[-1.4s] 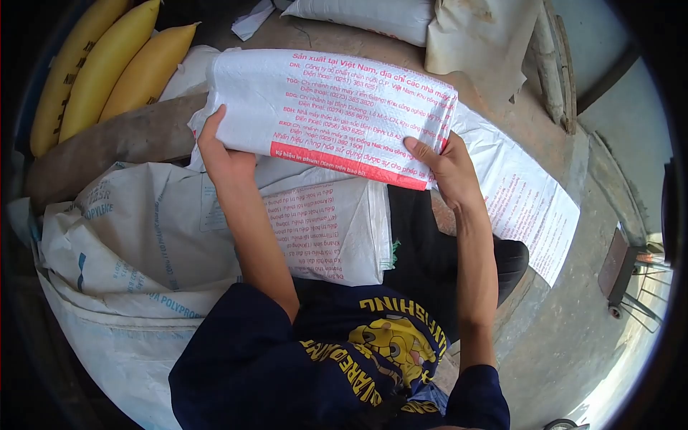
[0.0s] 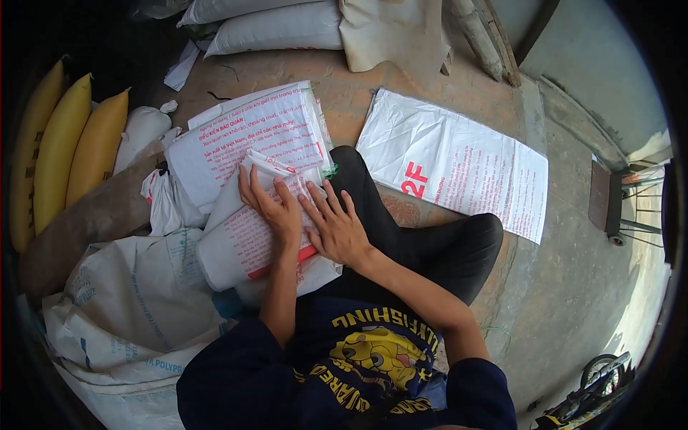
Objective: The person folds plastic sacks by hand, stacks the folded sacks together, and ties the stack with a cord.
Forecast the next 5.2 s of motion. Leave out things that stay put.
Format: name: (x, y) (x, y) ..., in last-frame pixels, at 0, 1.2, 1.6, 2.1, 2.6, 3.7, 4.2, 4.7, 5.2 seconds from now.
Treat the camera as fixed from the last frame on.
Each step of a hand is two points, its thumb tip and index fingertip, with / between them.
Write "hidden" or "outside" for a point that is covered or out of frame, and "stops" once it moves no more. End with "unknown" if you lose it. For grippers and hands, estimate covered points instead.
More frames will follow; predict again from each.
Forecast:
white woven sack with red text and 2F print: (451, 161) (454, 160) (464, 161) (475, 168) (477, 175) (481, 171) (484, 171) (460, 167) (457, 170)
left hand: (281, 178)/(260, 164) (378, 141)/(346, 140) (385, 149)/(381, 145) (412, 146)/(410, 135) (460, 193)/(455, 173) (417, 179)/(410, 182) (437, 175)/(435, 165) (453, 190)/(457, 180) (439, 200)/(443, 191)
right hand: (312, 230)/(307, 196) (421, 191)/(429, 183) (426, 193)/(438, 184) (408, 191)/(414, 176) (481, 181)/(474, 172) (429, 196)/(450, 187) (421, 185)/(420, 174) (441, 211)/(438, 205) (452, 186)/(457, 185)

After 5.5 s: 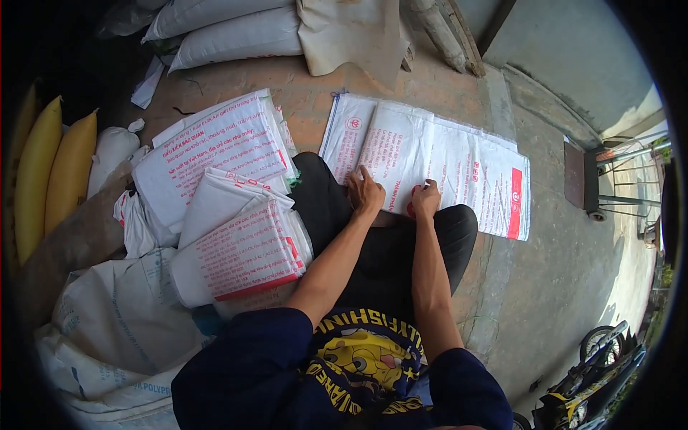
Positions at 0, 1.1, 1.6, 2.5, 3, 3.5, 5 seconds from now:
white woven sack with red text and 2F print: (425, 167) (424, 159) (417, 159) (418, 165) (421, 162) (404, 139) (438, 122)
left hand: (375, 182)/(363, 163) (365, 164)/(361, 158) (429, 193)/(434, 186) (379, 188)/(357, 186) (383, 180)/(376, 180) (399, 164)/(394, 149) (390, 153)/(386, 154)
right hand: (417, 187)/(427, 180) (402, 190)/(404, 177) (440, 172)/(427, 170) (409, 191)/(431, 171) (394, 190)/(417, 180) (421, 164)/(400, 162) (453, 145)/(459, 139)

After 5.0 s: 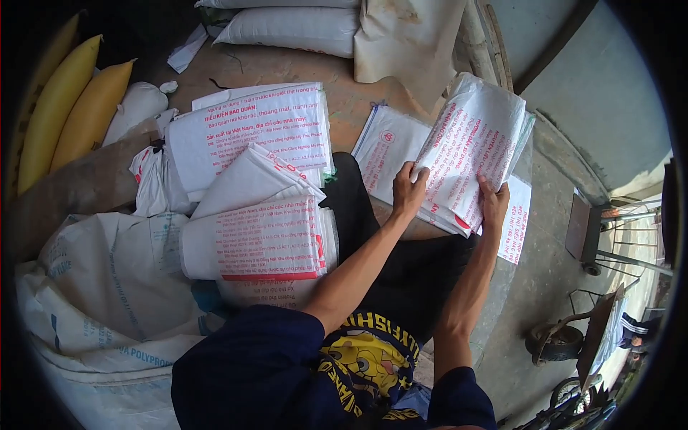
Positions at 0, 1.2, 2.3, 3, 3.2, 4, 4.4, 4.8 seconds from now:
white woven sack with red text and 2F print: (471, 153) (252, 239) (249, 226) stops
white woven sack with red 552F print: (403, 156) (403, 156) (455, 184) (468, 193) (469, 192) stops
left hand: (426, 171)/(421, 171) (390, 154)/(416, 150) (379, 166)/(347, 158) (392, 170)/(388, 171) (415, 163)/(410, 160) (401, 207)/(391, 189) (398, 207)/(388, 207) (413, 194)/(408, 191)
right hand: (482, 177)/(487, 172) (247, 193)/(229, 178) (404, 220)/(413, 208) (401, 224)/(416, 201) (392, 217)/(406, 192) (429, 213)/(440, 208) (416, 218)/(429, 209) (429, 199)/(422, 198)

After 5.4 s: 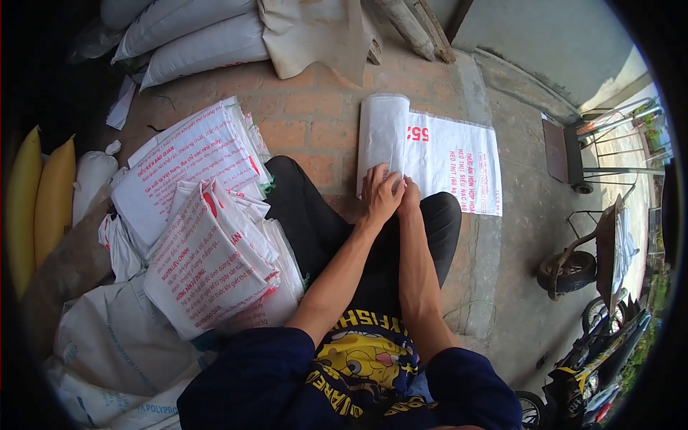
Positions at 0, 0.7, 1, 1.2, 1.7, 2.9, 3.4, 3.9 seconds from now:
white woven sack with red 552F print: (423, 154) (423, 155) (425, 154) (427, 154) (426, 155) (407, 160) stops
left hand: (401, 183)/(398, 173) (379, 194)/(368, 176) (371, 192)/(362, 188) (377, 183)/(368, 185) (370, 162)/(367, 154) (349, 170)/(333, 171) (361, 181)/(356, 181) (375, 169)/(361, 160)
right hand: (412, 176)/(400, 174) (385, 183)/(398, 185) (379, 183)/(402, 179) (383, 178)/(403, 177) (380, 164)/(368, 164) (384, 184)/(389, 178) (380, 175)/(397, 166) (377, 168)/(358, 170)

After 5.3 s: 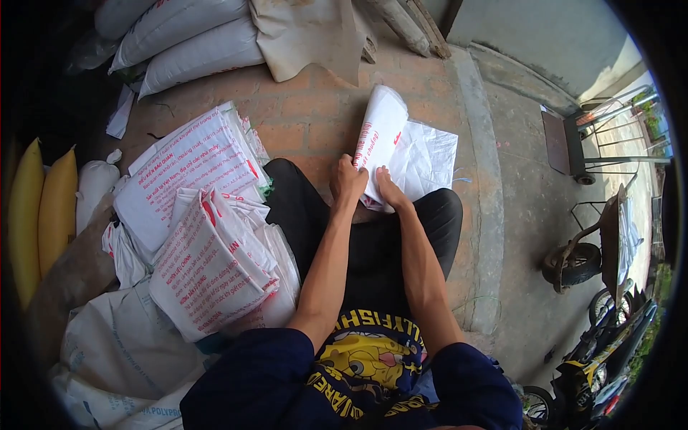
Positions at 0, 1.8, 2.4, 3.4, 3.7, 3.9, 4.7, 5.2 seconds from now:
white woven sack with red text and 2F print: (215, 264) (215, 264) (215, 264) (215, 264) (244, 304) (238, 302) (188, 210) (208, 211)
white woven sack with red 552F print: (398, 150) (385, 14) (194, 275) (214, 262) (206, 251) (203, 244) (177, 147) (198, 160)
folded white sack with green stitching: (263, 314) (263, 314) (263, 314) (263, 314) (265, 317) (261, 318) (213, 221) (219, 232)
left hand: (362, 169)/(354, 166) (329, 100)/(267, 74) (121, 182)/(111, 146) (187, 262)/(195, 223) (194, 253)/(199, 221) (190, 247)/(193, 217) (159, 132)/(160, 105) (180, 146)/(178, 130)
right hand: (375, 170)/(380, 169) (398, 80)/(402, 67) (184, 235)/(168, 226) (298, 297)/(313, 244) (272, 307)/(273, 284) (242, 293)/(253, 259) (226, 175)/(233, 157) (238, 191)/(249, 181)

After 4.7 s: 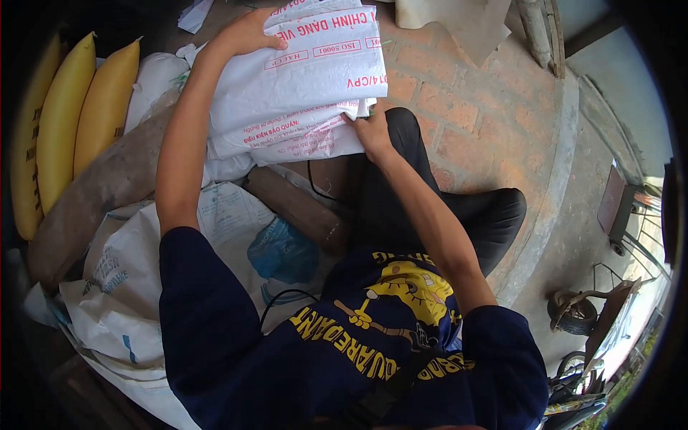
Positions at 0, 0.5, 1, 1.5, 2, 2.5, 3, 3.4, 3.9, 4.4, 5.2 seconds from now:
white woven sack with red text and 2F print: (285, 131) (300, 132) (306, 125) (309, 118) stops
white woven sack with red 552F print: (299, 67) (308, 82) (301, 79) stops
black cord: (316, 187) (316, 187) (316, 187) (310, 181) (315, 186) (315, 185) (310, 180) (333, 137) (338, 157) (345, 147) (314, 124)
left hand: (284, 45)/(287, 16) (292, 62)/(293, 45) (308, 78)/(287, 52) unknown
right hand: (345, 112)/(356, 95) (344, 126)/(355, 119) (341, 116)/(347, 107) (309, 195)/(311, 189) (334, 199)/(335, 196) (337, 200)/(336, 201) (320, 188)/(329, 188) (355, 107)/(348, 111) (357, 132)/(369, 130) (358, 127)/(364, 127) (307, 99)/(306, 100)

